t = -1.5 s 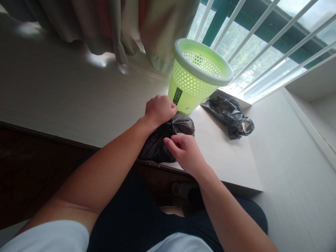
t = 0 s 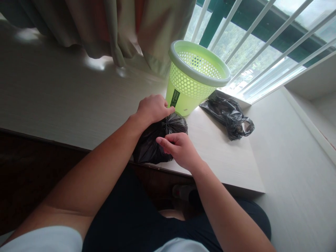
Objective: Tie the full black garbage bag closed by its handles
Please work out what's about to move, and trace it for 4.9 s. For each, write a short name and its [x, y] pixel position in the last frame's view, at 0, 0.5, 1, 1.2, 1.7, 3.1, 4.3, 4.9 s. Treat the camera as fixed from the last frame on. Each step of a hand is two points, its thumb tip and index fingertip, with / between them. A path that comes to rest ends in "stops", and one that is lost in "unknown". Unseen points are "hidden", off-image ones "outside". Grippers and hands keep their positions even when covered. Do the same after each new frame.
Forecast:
left hand: [173, 109]/[164, 115] [166, 105]/[161, 110] stops
right hand: [156, 139]/[167, 154] [151, 142]/[165, 154] [152, 141]/[163, 154] [153, 141]/[162, 156] [156, 142]/[160, 156] [152, 148]/[164, 160] [153, 150]/[164, 161] [153, 151]/[163, 161]

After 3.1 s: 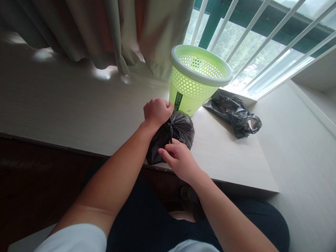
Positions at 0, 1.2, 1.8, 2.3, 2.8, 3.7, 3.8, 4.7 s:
right hand: [159, 150]/[172, 161] [160, 151]/[171, 162] [160, 153]/[171, 162] [161, 154]/[170, 164] [162, 153]/[171, 163] [175, 139]/[179, 148] [181, 140]/[183, 138] [128, 174]/[128, 163]

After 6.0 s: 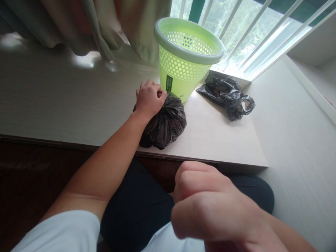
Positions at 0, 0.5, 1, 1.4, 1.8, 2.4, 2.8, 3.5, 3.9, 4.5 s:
full black garbage bag: [162, 121] [162, 121] [162, 121] [161, 123] [160, 123] [165, 123] [189, 126] [234, 125] [238, 115] [226, 124]
left hand: [164, 92]/[161, 96] [169, 91]/[168, 92] [165, 91]/[161, 96] [174, 119]/[168, 104] [169, 105]/[167, 102] [168, 92]/[166, 93] [190, 95]/[187, 97] [243, 87]/[235, 89] [250, 76]/[243, 79] [229, 98]/[224, 101]

